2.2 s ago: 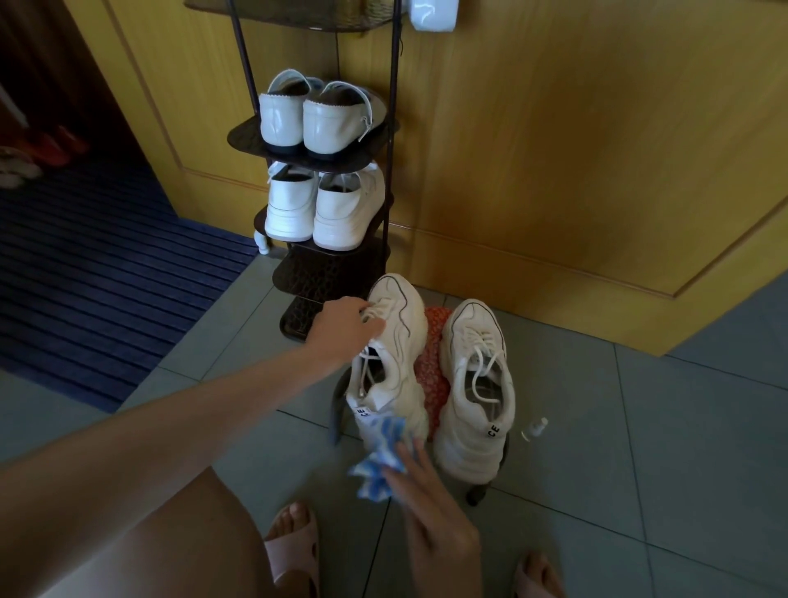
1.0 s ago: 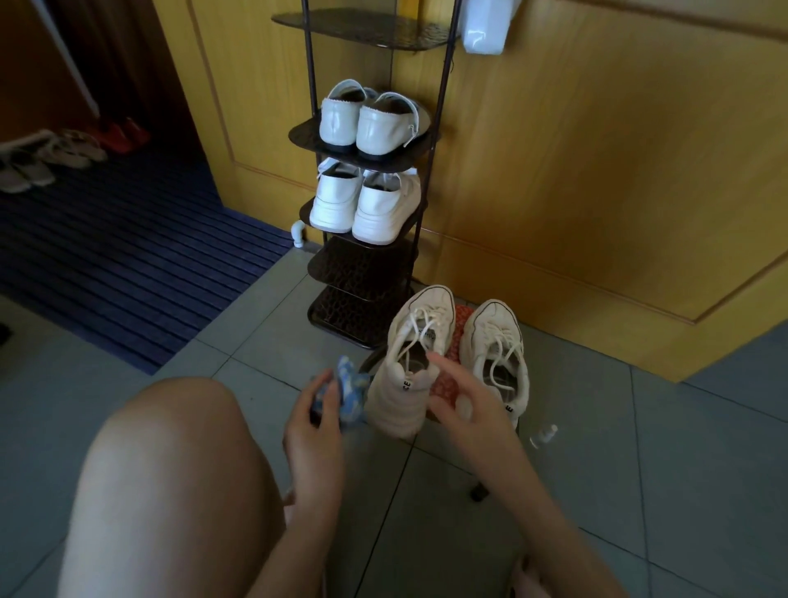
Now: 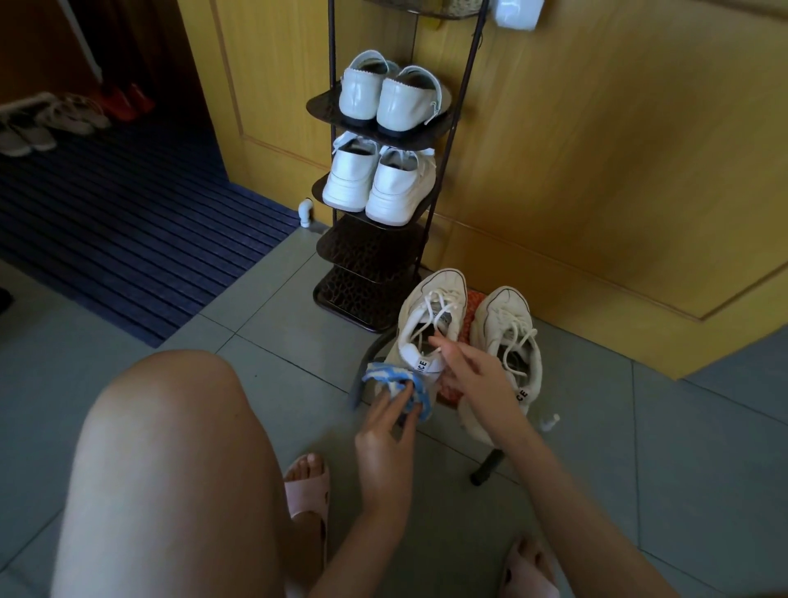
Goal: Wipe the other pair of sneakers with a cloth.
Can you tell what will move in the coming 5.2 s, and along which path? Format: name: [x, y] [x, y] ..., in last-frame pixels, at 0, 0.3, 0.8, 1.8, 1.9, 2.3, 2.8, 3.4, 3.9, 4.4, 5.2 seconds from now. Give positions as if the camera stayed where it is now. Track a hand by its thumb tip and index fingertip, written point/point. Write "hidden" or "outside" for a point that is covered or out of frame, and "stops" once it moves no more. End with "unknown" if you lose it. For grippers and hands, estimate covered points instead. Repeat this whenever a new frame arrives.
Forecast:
blue and white cloth: [400, 383] [403, 354] [420, 405] [428, 400] [449, 376] [406, 413] [418, 388] [374, 383] [396, 361] [397, 347] [401, 308]
left hand: [414, 415]/[407, 384] [406, 378]/[394, 344] [411, 405]/[422, 394] [427, 351]/[427, 354] [433, 347]/[432, 352] [431, 345]/[430, 350] [432, 346]/[435, 343] [380, 398]/[386, 385] [413, 376]/[399, 351] [396, 355]/[390, 342] [398, 309]/[393, 299]
right hand: [442, 346]/[426, 336] [432, 367]/[422, 353] [409, 429]/[419, 395] [407, 427]/[428, 384] [426, 399]/[455, 362] [395, 436]/[384, 401] [397, 433]/[402, 382] [374, 412]/[370, 368] [415, 359]/[418, 354] stops

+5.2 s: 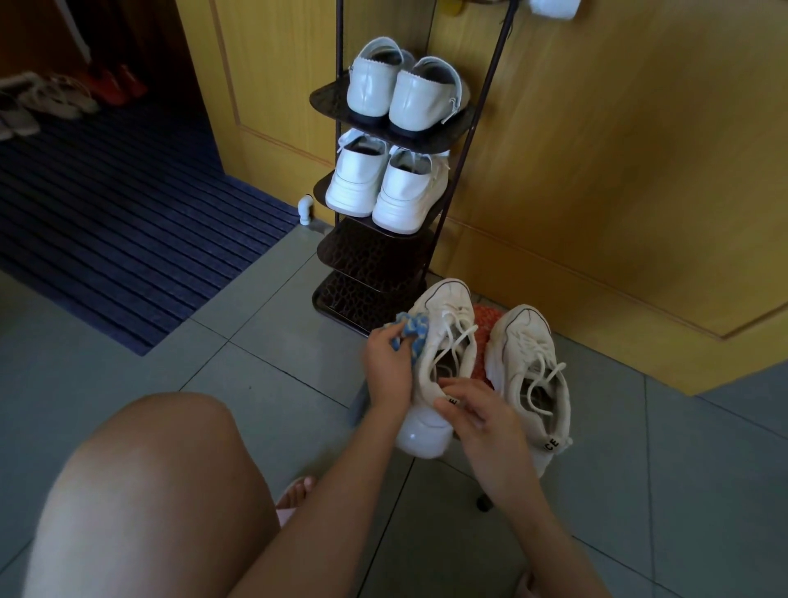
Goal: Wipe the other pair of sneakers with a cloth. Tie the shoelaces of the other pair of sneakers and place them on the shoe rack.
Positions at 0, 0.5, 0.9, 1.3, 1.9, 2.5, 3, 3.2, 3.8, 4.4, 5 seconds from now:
blue and white cloth: [411, 330] [408, 301] [454, 264] [455, 281] [431, 297] [482, 296] [515, 276] [529, 280] [578, 311] [583, 407] [589, 418]
left hand: [408, 332]/[403, 320] [400, 299]/[397, 292] [455, 260]/[443, 246] [460, 295]/[440, 292] [461, 334]/[429, 306] [453, 332]/[430, 306] [457, 334]/[432, 310] [461, 325]/[431, 301] [481, 295]/[482, 280] [610, 345]/[609, 341] [575, 328]/[585, 330]
right hand: [436, 400]/[428, 390] [435, 402]/[429, 388] [476, 248]/[492, 224] [440, 273]/[434, 262] [416, 296]/[408, 296] [475, 288]/[475, 298] [517, 260]/[505, 263] [532, 262]/[520, 272] [581, 289]/[572, 299] [587, 393]/[583, 397] [598, 357]/[590, 345]

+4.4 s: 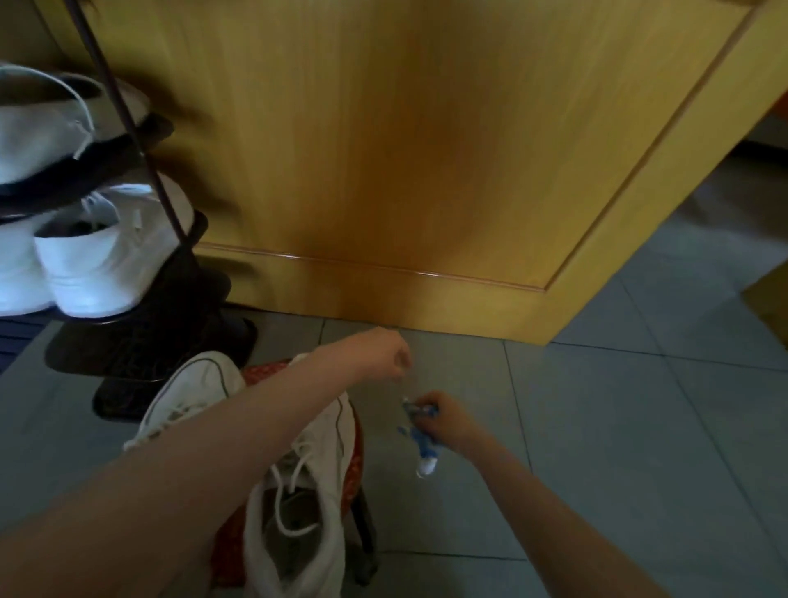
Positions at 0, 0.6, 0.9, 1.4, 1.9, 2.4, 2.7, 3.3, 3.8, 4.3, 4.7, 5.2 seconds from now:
blue and white cloth: [421, 432] [382, 488] stops
white shoelace: [295, 469] [295, 469] [287, 470] [302, 440] [308, 422] [305, 424] [302, 433] [298, 420] [289, 417] [303, 414] stops
left hand: [406, 368]/[413, 358] [322, 391]/[336, 389] [275, 488]/[292, 457] [283, 449]/[286, 442] [269, 365]/[281, 387] [256, 350]/[261, 325] [269, 367]/[272, 312] [303, 423]/[312, 412] [290, 400]/[305, 397] [295, 409]/[292, 402] [293, 409]/[289, 399] [296, 411]/[293, 389]
right hand: [418, 416]/[420, 419] [358, 419]/[344, 409] [289, 485]/[283, 461] [330, 409]/[340, 408] [372, 332]/[361, 365] [357, 350]/[347, 353] [330, 379]/[324, 393] [284, 362]/[276, 366] [300, 413]/[306, 421] [302, 417]/[278, 400] [333, 397]/[327, 399] [305, 429]/[289, 413]

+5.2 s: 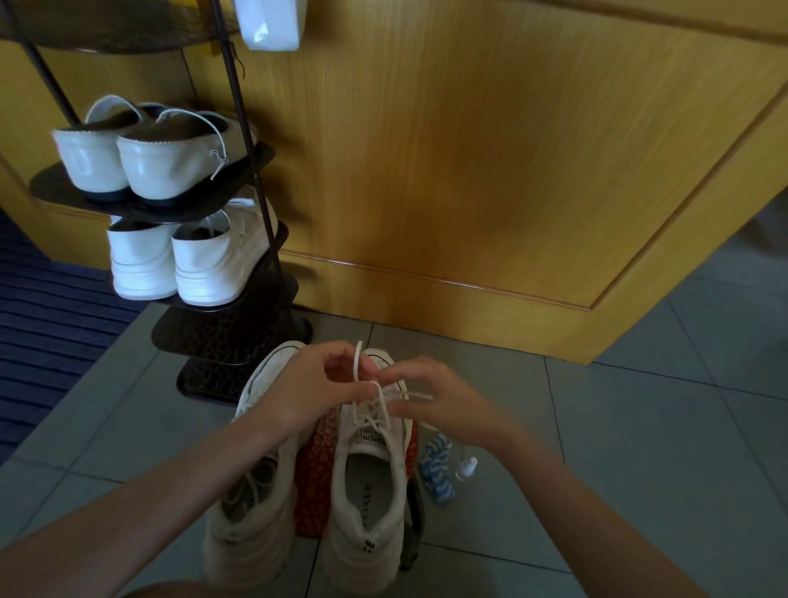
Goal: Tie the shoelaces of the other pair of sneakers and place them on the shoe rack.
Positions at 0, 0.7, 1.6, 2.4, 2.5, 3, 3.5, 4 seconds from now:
white shoelace: [377, 399] [372, 423] [375, 398] [371, 398] [370, 396] [369, 405] [373, 396] [374, 409]
left hand: [377, 391]/[374, 373] [349, 419]/[334, 419] [377, 380]/[389, 399] [387, 380]/[395, 399] [377, 375]/[392, 388] [380, 402]/[384, 393] [375, 402]/[380, 390] [350, 396]/[340, 389]
right hand: [382, 407]/[369, 393] [416, 429]/[412, 431] [390, 381]/[393, 377] [378, 384]/[383, 381] [383, 384]/[387, 382] [384, 414]/[381, 408] [377, 406]/[370, 400] [394, 408]/[393, 412]

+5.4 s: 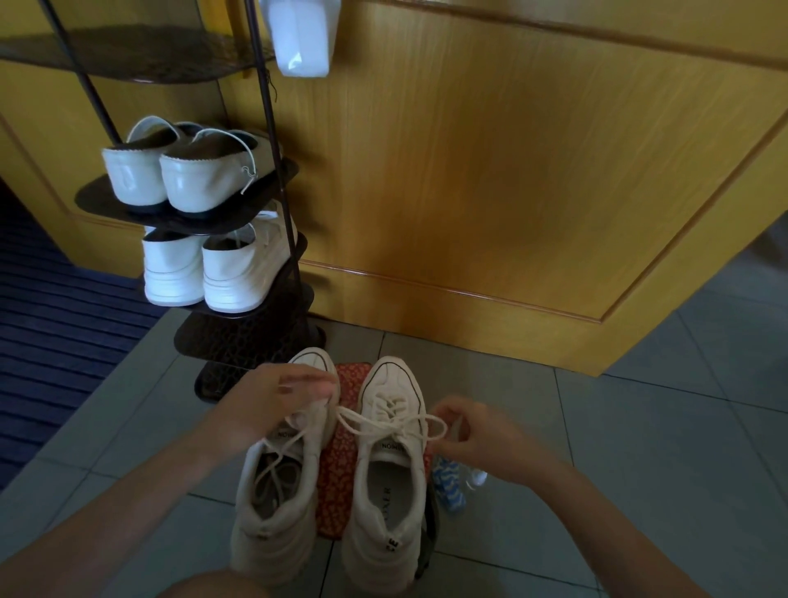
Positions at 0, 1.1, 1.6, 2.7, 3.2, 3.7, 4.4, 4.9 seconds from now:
white shoelace: [281, 454] [271, 417] [270, 404] [287, 387] [286, 377] [273, 370] [284, 384] [282, 380]
left hand: [342, 393]/[346, 386] [274, 397]/[276, 372] [271, 385]/[288, 368] [275, 379]/[257, 351] [299, 389]/[301, 363] [296, 376]/[294, 363] [293, 391]/[301, 378] [294, 381]/[291, 370]
right hand: [424, 439]/[424, 424] [308, 397]/[313, 403] [310, 360]/[309, 384] [315, 378]/[319, 377] [293, 321]/[294, 338] [287, 345]/[299, 381] [311, 390]/[293, 382] [299, 384]/[288, 378]

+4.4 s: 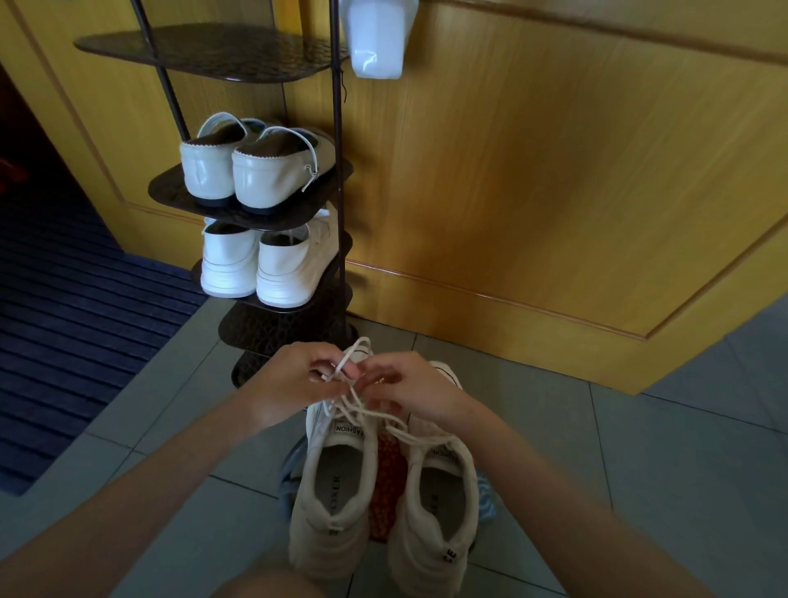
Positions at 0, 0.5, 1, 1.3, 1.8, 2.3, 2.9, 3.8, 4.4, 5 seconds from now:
white shoelace: [351, 385] [351, 382] [359, 374] [351, 380] [348, 409] [347, 412] [347, 408] [350, 386] [344, 395] [342, 396]
left hand: [349, 391]/[358, 379] [351, 381]/[350, 370] [354, 379]/[352, 369] [353, 383]/[351, 369] [300, 388]/[285, 369] [322, 428]/[310, 430] [316, 352]/[341, 362] [366, 371]/[368, 401] [352, 375]/[368, 379] [351, 401]/[347, 387]
right hand: [365, 391]/[348, 382] [354, 384]/[343, 377] [417, 350]/[405, 351] [367, 388]/[354, 374] [407, 413]/[405, 412] [380, 421]/[381, 417] [389, 396]/[393, 397] [367, 360]/[356, 364] [363, 385]/[361, 386] [351, 398]/[348, 394]

